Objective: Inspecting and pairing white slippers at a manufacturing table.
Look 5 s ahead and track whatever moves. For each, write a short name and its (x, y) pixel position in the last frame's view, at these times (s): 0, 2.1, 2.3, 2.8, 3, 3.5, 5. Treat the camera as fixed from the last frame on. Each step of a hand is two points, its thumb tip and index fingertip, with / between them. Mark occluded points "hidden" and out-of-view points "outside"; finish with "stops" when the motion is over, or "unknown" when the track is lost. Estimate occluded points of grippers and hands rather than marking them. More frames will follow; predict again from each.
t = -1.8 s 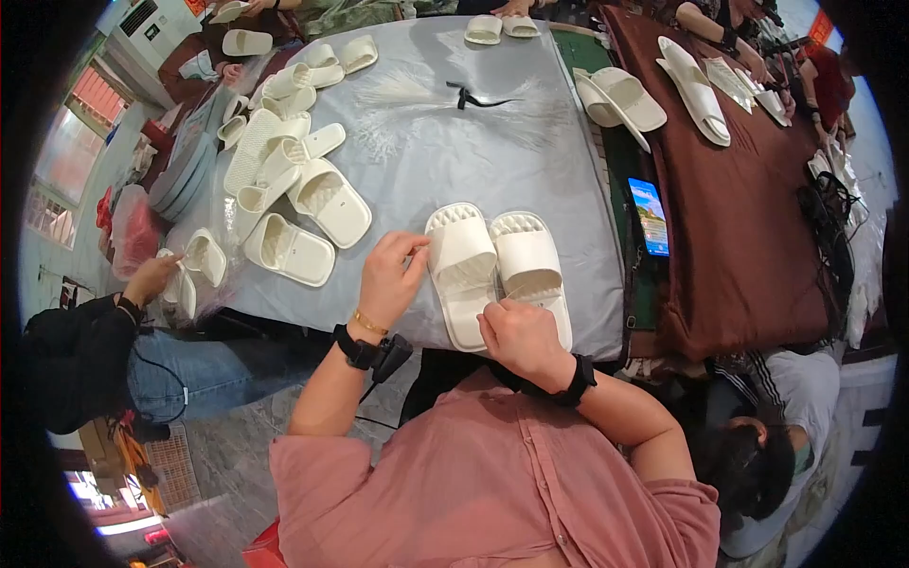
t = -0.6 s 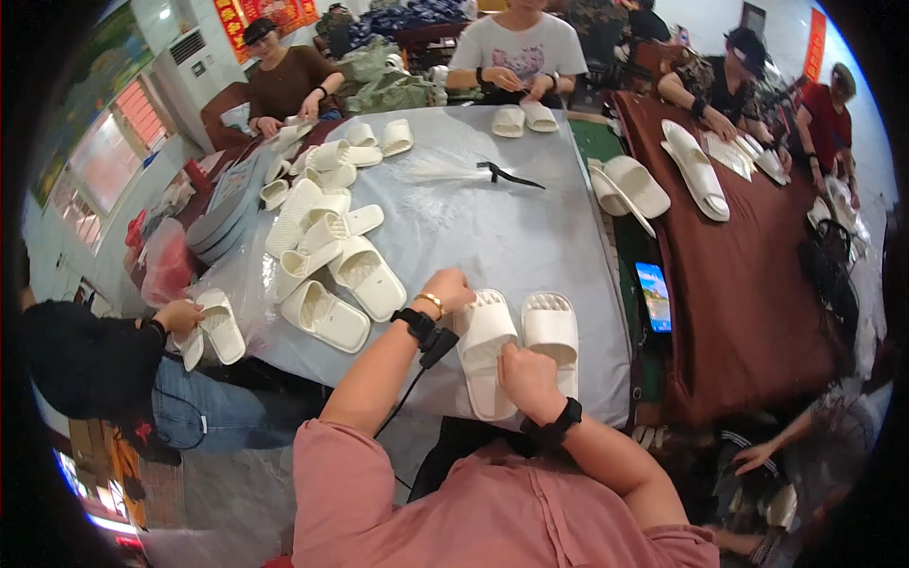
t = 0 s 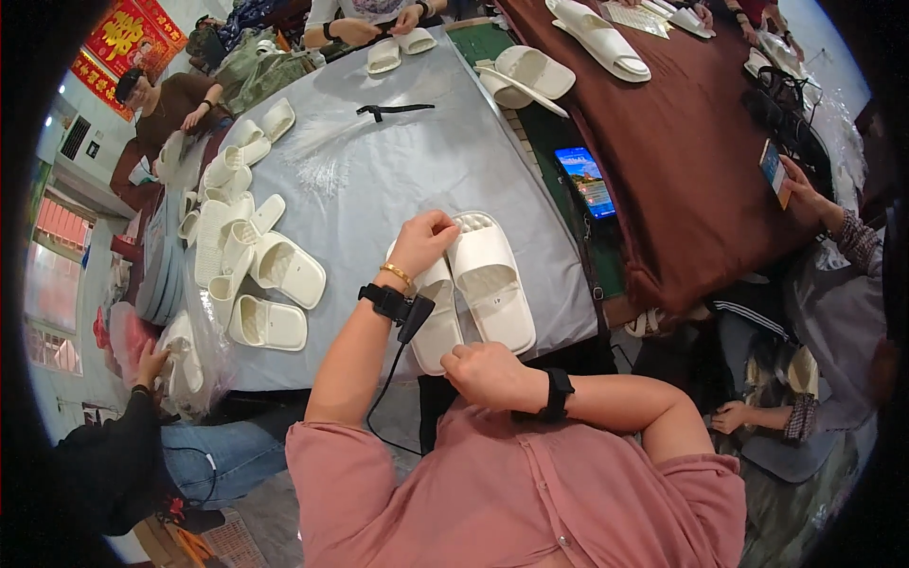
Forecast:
left hand: (456, 231)/(452, 230) (493, 215)/(481, 215) (483, 203)/(476, 201) (439, 209)/(450, 219) (419, 208)/(437, 222) (424, 217)/(431, 218) (438, 224)/(444, 226)
right hand: (458, 376)/(459, 370) (501, 295)/(500, 277) (509, 288)/(504, 271) (453, 224)/(449, 218) (457, 224)/(452, 220) (452, 229)/(450, 228) (455, 231)/(455, 234)

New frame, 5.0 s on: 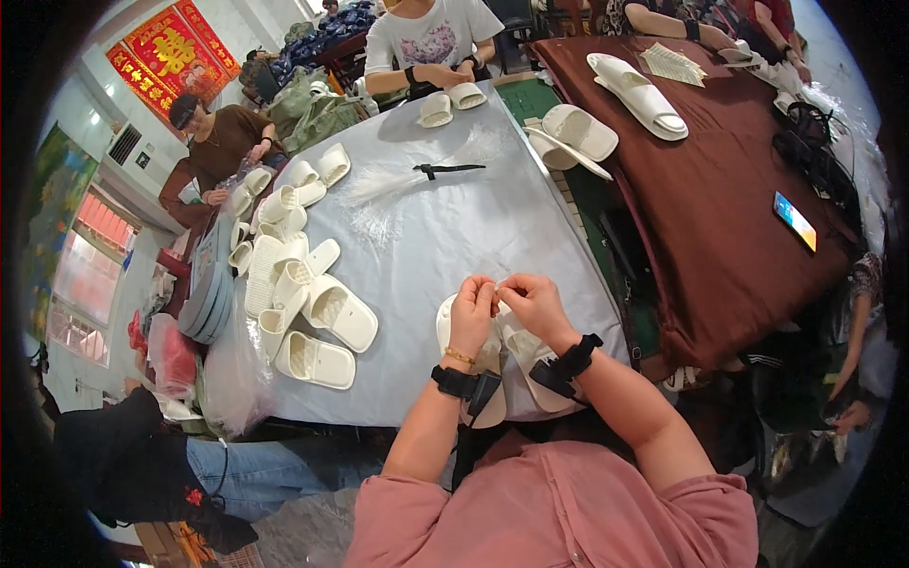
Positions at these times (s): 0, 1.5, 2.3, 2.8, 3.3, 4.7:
white slipper: (477, 366) (300, 296) (280, 323) stops
white slipper: (531, 358) (293, 253) (303, 276) stops
left hand: (488, 282)/(494, 285) (332, 294)/(316, 287) (457, 355)/(444, 337) stops

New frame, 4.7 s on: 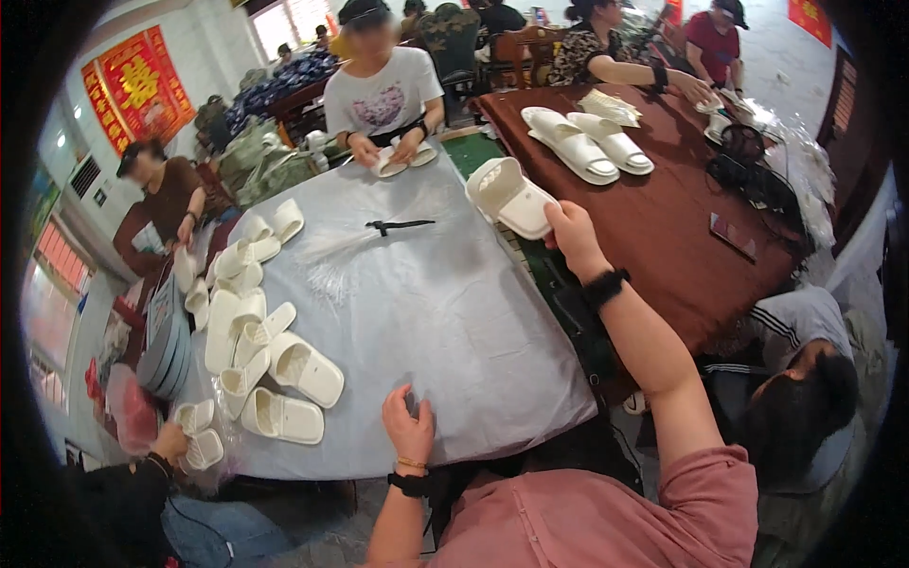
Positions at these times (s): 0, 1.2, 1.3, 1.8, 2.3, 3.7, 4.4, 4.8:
white slipper: (496, 203) (399, 387) (413, 382) (432, 381) (433, 380) (425, 381) stops
white slipper: (516, 196) (444, 331) (453, 352) (481, 341) stops
bundle of clear plastic ties with black strap: (375, 230) (375, 230) (375, 230) (375, 230) (375, 230) (375, 230) (413, 267) (404, 268)
left hand: (425, 405)/(406, 388) (383, 397)/(360, 387) (404, 396)/(380, 383) (418, 402)/(400, 381) (421, 400)/(403, 380) (455, 342)/(464, 352) (490, 442)/(487, 456) (456, 421)/(463, 436)
right hand: (547, 204)/(540, 221) (473, 365)/(490, 337) (485, 390)/(502, 365) (482, 260)/(485, 247) (488, 268)/(492, 256) (464, 287)/(438, 271) (458, 272)/(429, 264) (433, 284)/(414, 276)

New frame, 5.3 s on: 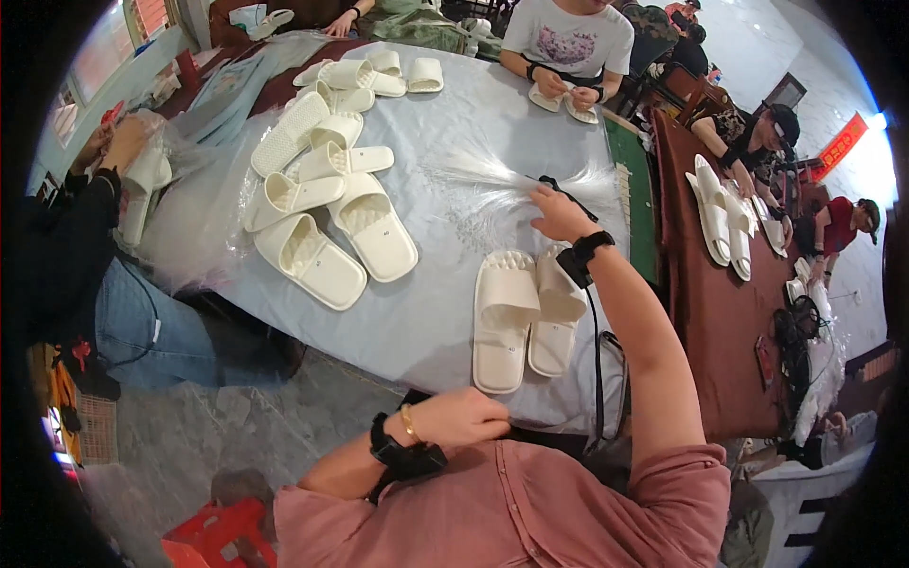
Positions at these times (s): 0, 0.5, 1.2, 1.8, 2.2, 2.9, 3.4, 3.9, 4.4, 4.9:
white slipper: (504, 319) (504, 319) (515, 349) (511, 344) (528, 368) stops
white slipper: (557, 312) (557, 312) (557, 312) (557, 312) (557, 312) (557, 312) (557, 312) (572, 338) (577, 338) (584, 343)
left hand: (507, 429)/(495, 429) (510, 325)/(503, 318) (491, 301)/(490, 291) (497, 286)/(488, 297) (537, 235)/(531, 242) (561, 265)/(550, 266) (560, 266)/(548, 268) (552, 269)/(542, 275) (557, 280)/(537, 281) (543, 287)/(528, 281)
right hand: (537, 222)/(532, 195) (542, 359)/(533, 363) (501, 353)/(497, 357) (497, 346)/(494, 348) (561, 362)/(557, 364) (543, 385)/(540, 381) (552, 392)/(554, 392) (555, 360)/(556, 360) stops

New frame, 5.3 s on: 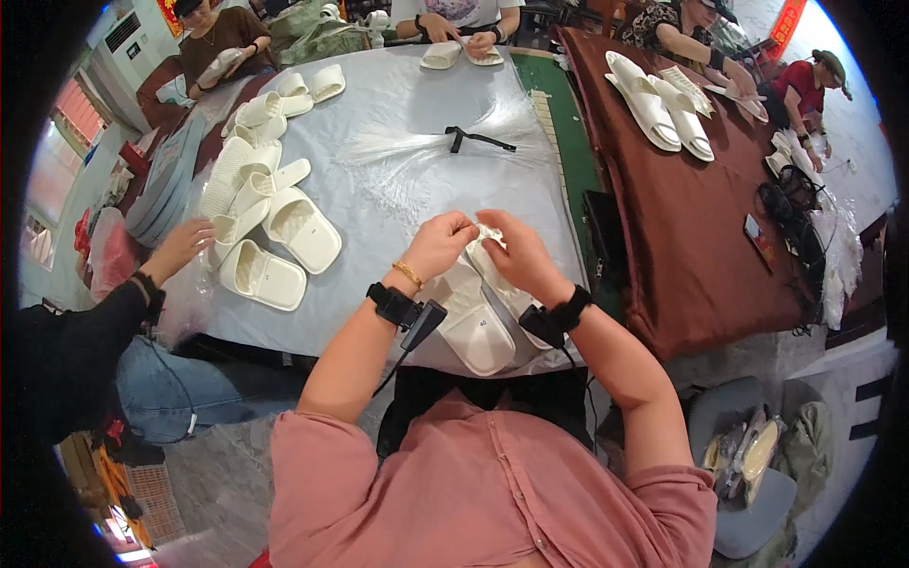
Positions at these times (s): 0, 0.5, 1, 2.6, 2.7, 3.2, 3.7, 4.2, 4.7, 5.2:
white slipper: (467, 315) (467, 315) (467, 315) (467, 315) (463, 314) (249, 213) stops
white slipper: (511, 284) (511, 284) (511, 284) (511, 284) (508, 293) (315, 164) stops
white slipper: (649, 111) (649, 111) (649, 111) (649, 111) (649, 111) (649, 111) (649, 111) (701, 107) (676, 128) (480, 278)
white slipper: (629, 80) (629, 80) (629, 80) (629, 80) (629, 80) (629, 80) (629, 80) (684, 79) (667, 89) (507, 227)
left hand: (473, 229)/(471, 235) (437, 222)/(445, 231) (458, 239)/(461, 225) (464, 245)/(466, 231) (444, 237)/(450, 233) (202, 140)/(201, 127) (332, 291)/(327, 272) (331, 332)/(329, 320) (441, 306)/(442, 291) (463, 329)/(460, 303)
right hand: (488, 236)/(483, 219) (474, 232)/(468, 227) (475, 232)/(471, 229) (475, 245)/(473, 242) (481, 238)/(476, 235) (613, 190)/(608, 188) (704, 169)/(701, 173) (697, 162)/(695, 163) (660, 210)/(655, 210) (525, 305)/(527, 284)

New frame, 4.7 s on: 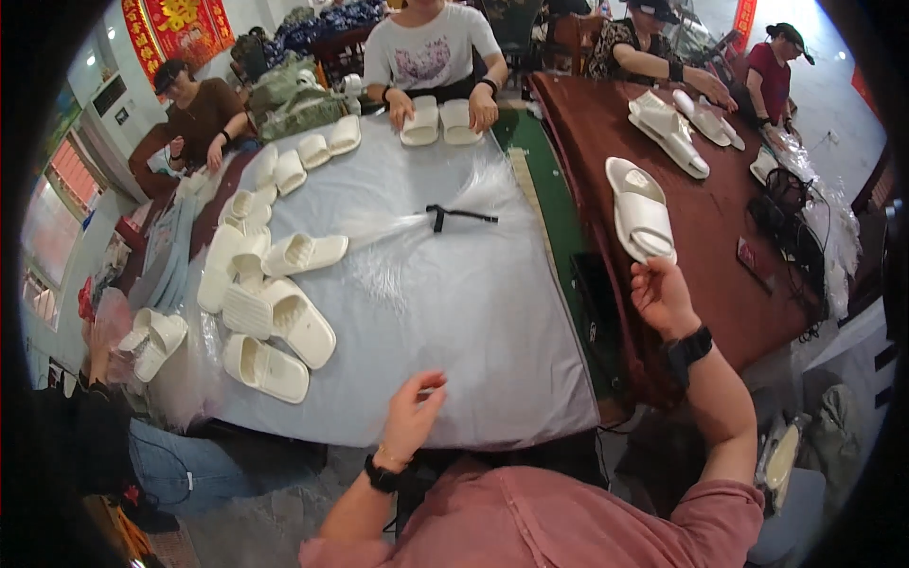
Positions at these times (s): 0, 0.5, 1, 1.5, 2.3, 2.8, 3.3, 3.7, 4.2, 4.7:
white slipper: (646, 230) (473, 365) (433, 378) (436, 396) (441, 390) stops
white slipper: (635, 193) (494, 312) (498, 326) (485, 377) (499, 366) (502, 358) stops
left hand: (440, 391)/(439, 375) (464, 410)/(459, 384) (401, 392)/(401, 374) (420, 314)/(418, 304) (400, 308)/(391, 312) (454, 375)/(448, 381) (419, 319)/(427, 295) (393, 288)/(391, 267) (425, 313)/(432, 292) (496, 383)/(505, 342)
right hand: (648, 262)/(643, 262) (520, 384)/(520, 363) (560, 289)/(569, 255) (523, 348)/(517, 310) (536, 364)/(533, 327) (475, 380)/(455, 348) (457, 392)/(454, 388) (496, 423)/(487, 421) (591, 413)/(573, 421) (601, 396)/(577, 405)

